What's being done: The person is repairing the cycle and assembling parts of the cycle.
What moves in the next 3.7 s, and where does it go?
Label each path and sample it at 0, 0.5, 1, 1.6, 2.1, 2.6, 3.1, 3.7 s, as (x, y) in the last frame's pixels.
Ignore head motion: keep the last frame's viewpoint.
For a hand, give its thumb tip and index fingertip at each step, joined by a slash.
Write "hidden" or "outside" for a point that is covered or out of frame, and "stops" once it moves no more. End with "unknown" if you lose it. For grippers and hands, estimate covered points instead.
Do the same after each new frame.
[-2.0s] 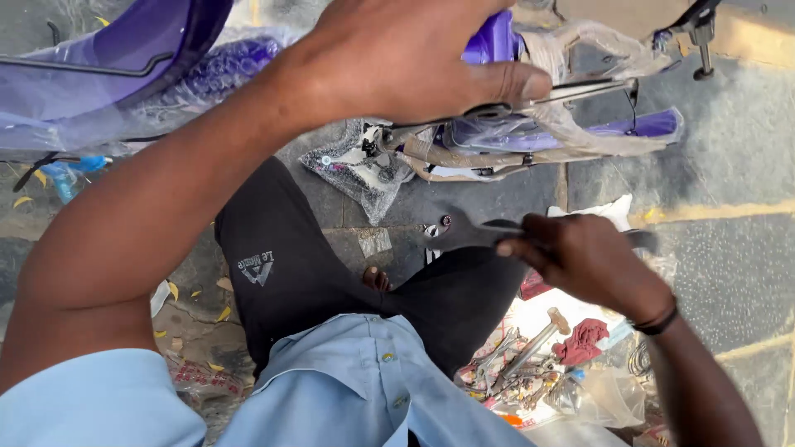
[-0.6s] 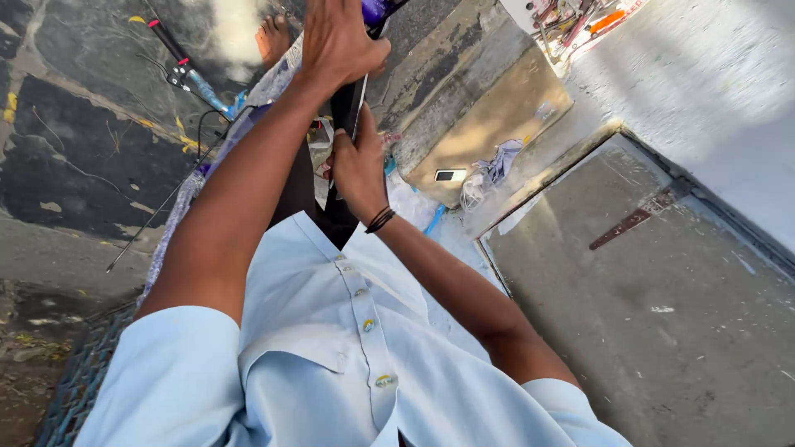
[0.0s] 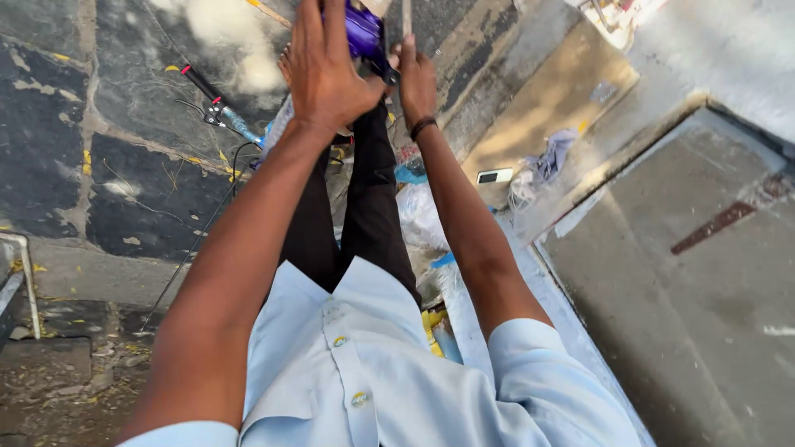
large steel open-ended wrench: (406, 25) (384, 146) (402, 36) (392, 31) (337, 140) (385, 68) (343, 135) (384, 54)
purple bicycle frame in protective wrapping: (350, 37) (336, 52) (323, 65) (310, 39) (313, 37) (312, 58) stops
right hand: (407, 42)/(400, 68) (384, 194)/(374, 155) (442, 42)/(427, 49) (424, 7)/(405, 29) (312, 201)/(328, 174) (430, 90)/(414, 82) (328, 186)/(333, 170) (420, 52)/(397, 65)

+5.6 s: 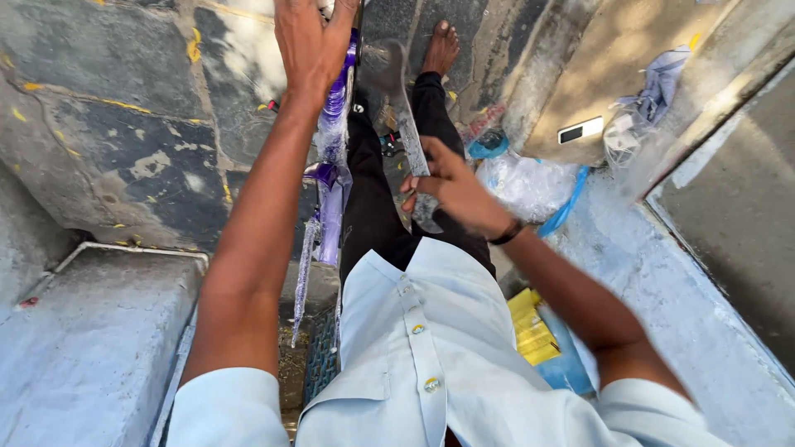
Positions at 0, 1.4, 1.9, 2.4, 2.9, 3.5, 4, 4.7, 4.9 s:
large steel open-ended wrench: (410, 139) (402, 49) (406, 48) (392, 103) (394, 80) (400, 124) (387, 97) (369, 117) (375, 115)
purple bicycle frame in protective wrapping: (335, 68) (339, 53) (346, 55) (346, 54) (350, 50) (335, 41) (333, 49) (332, 45) (329, 36)
left hand: outside (389, 15)/outside (396, 13)/outside (395, 9)/outside (402, 4)/outside (386, 2)/outside (377, 8)/outside (381, 3)/outside (380, 1)/outside
right hand: (415, 176)/(405, 146) (422, 34)/(410, 52) (433, 28)/(420, 44) (415, 122)/(404, 130) (406, 94)/(406, 107) (395, 174)/(387, 150) (384, 124)/(387, 132) (363, 163)/(366, 162) (368, 165)/(374, 165)

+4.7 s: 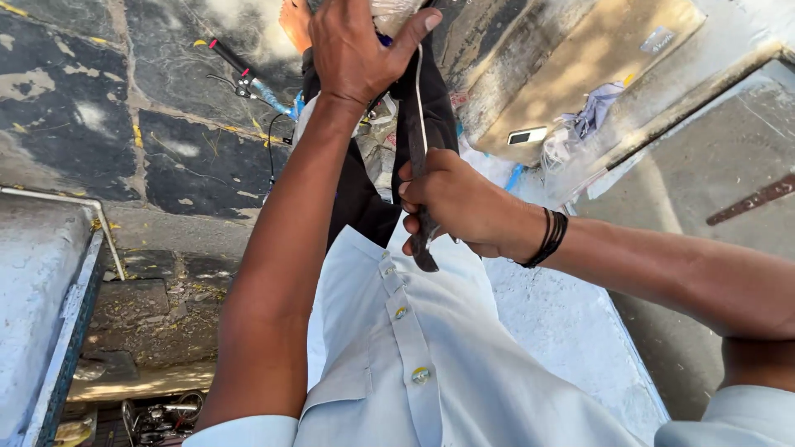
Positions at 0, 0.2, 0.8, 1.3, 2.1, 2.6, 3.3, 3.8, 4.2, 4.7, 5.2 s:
large steel open-ended wrench: (417, 147) (419, 143) (366, 117) (403, 133) (363, 107) (361, 112) (352, 76) (361, 71) (420, 115) (404, 140) (432, 147)
purple bicycle frame in protective wrapping: (370, 50) (367, 38) (371, 52) (375, 53) (371, 44) (373, 54) (364, 53) (373, 54) (368, 62) (355, 59) (353, 49)
left hand: (436, 21)/outside (433, 17)/outside (428, 27)/outside (415, 33)/outside (388, 74)/outside (391, 83)/outside (386, 79)/outside (398, 74)/outside (398, 117)/(385, 41) (386, 43)/(364, 51) (361, 46)/(344, 23)
right hand: (405, 193)/(406, 190) (406, 193)/(408, 191) (347, 142)/(358, 124) (384, 166)/(378, 171) (354, 132)/(357, 126) (357, 140)/(362, 121) (356, 71)/(357, 47) (365, 62)/(369, 46) (402, 139)/(400, 149) (391, 165)/(386, 160) (440, 181)/(422, 160)

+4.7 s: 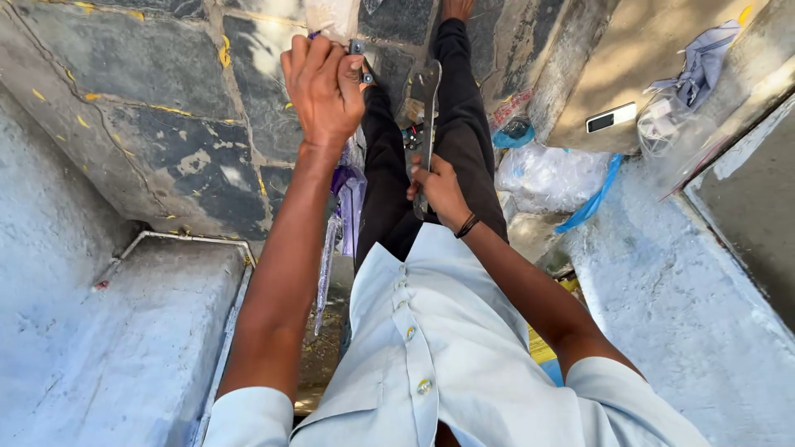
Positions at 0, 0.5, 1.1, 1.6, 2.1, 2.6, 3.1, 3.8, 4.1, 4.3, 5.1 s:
large steel open-ended wrench: (426, 143) (424, 145) (400, 67) (369, 80) (409, 65) (352, 76) (394, 55) (362, 152) (385, 93) (371, 102) (373, 125)
purple bicycle frame in protective wrapping: (333, 75) (333, 66) (360, 66) (357, 77) (364, 76) (355, 74) stops
left hand: (353, 53)/(346, 65) (339, 61)/(320, 44) (398, 77)/(326, 31) (410, 73)/(323, 36) (413, 76)/(327, 35) (408, 72)/(320, 37) (400, 70)/(318, 37) (376, 96)/(318, 36) (382, 89)/(315, 36) (378, 95)/(314, 36) (389, 83)/(319, 33)
right hand: (415, 170)/(411, 166) (435, 179)/(420, 159) (464, 81)/(440, 90) (378, 89)/(391, 101) (450, 59)/(432, 68) (388, 76)/(378, 91) (417, 50)/(401, 57) (358, 188)/(368, 166) (385, 109)/(390, 90) (370, 118)/(376, 100) (378, 140)/(383, 126)

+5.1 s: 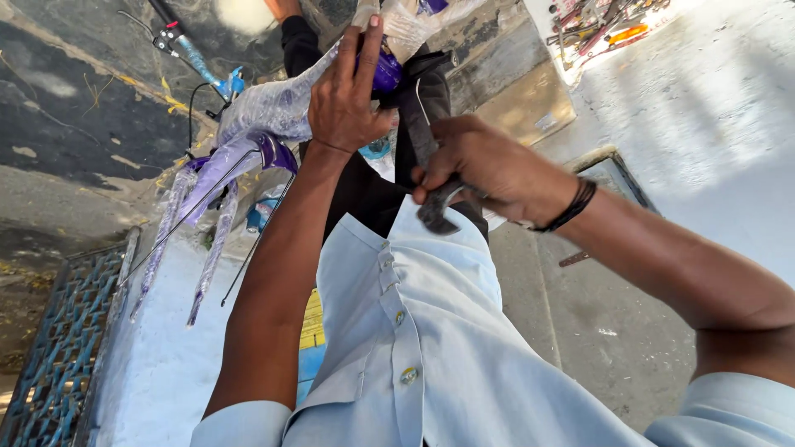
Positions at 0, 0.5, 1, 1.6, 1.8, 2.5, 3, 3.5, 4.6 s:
large steel open-ended wrench: (425, 149) (425, 151) (425, 181) (332, 138) (321, 112) (321, 102) (321, 105) (384, 109) (354, 79)
purple bicycle frame in protective wrapping: (376, 72) (381, 74) (382, 78) (391, 90) (382, 85) (384, 94) (394, 92) (403, 93) (407, 103)
left hand: (388, 93)/(378, 22) (394, 97)/(383, 26) (400, 107)/(399, 38) (415, 128)/(393, 46) (396, 104)/(386, 48) (394, 107)/(395, 58) (402, 105)/(404, 55) (424, 131)/(390, 51) (412, 112)/(414, 55)
right hand: (436, 168)/(425, 151) (432, 176)/(422, 148) (428, 210)/(423, 223) (328, 151)/(335, 133) (316, 133)/(336, 111) (326, 115)/(334, 93) (320, 123)/(331, 102) (367, 130)/(365, 131) (355, 36)/(371, 28)

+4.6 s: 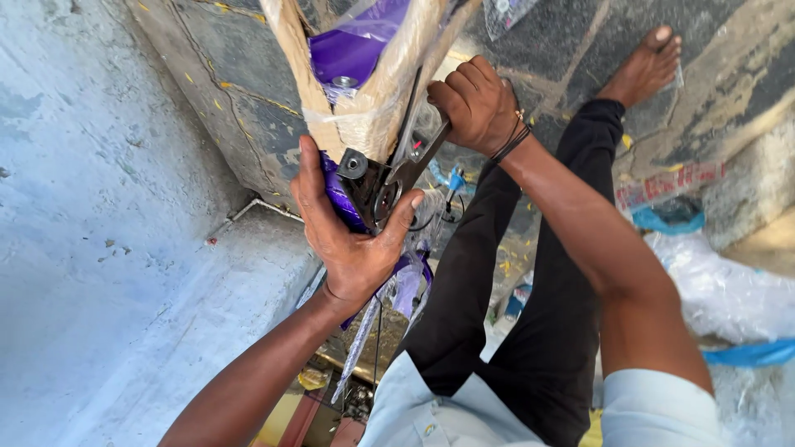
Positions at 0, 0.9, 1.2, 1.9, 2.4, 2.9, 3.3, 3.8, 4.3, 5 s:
large steel open-ended wrench: (429, 151) (423, 157) (411, 157) (477, 135) (496, 236) (393, 181) (404, 157) (395, 162) (400, 153) (409, 154)
purple bicycle frame in protective wrapping: (348, 196) (345, 188) (338, 191) (348, 194) (354, 170) (329, 155) (345, 133) (347, 152) (355, 155) (369, 162)
left hand: (420, 196)/(298, 143) (406, 194)/(296, 138) (399, 196)/(291, 146) (420, 206)/(303, 150) (393, 187)/(312, 120) (325, 115)/(352, 85) (276, 87)/(360, 76) (257, 134)/(337, 99) (237, 169)/(323, 131) (279, 177)/(340, 201)
right hand: (434, 99)/(432, 88) (436, 126)/(431, 115) (420, 132)/(415, 118) (491, 125)/(489, 111) (466, 259)/(474, 249) (395, 200)/(411, 171) (410, 188)/(431, 155) (411, 186)/(426, 147) (417, 163)/(423, 128) (427, 154)/(425, 124)

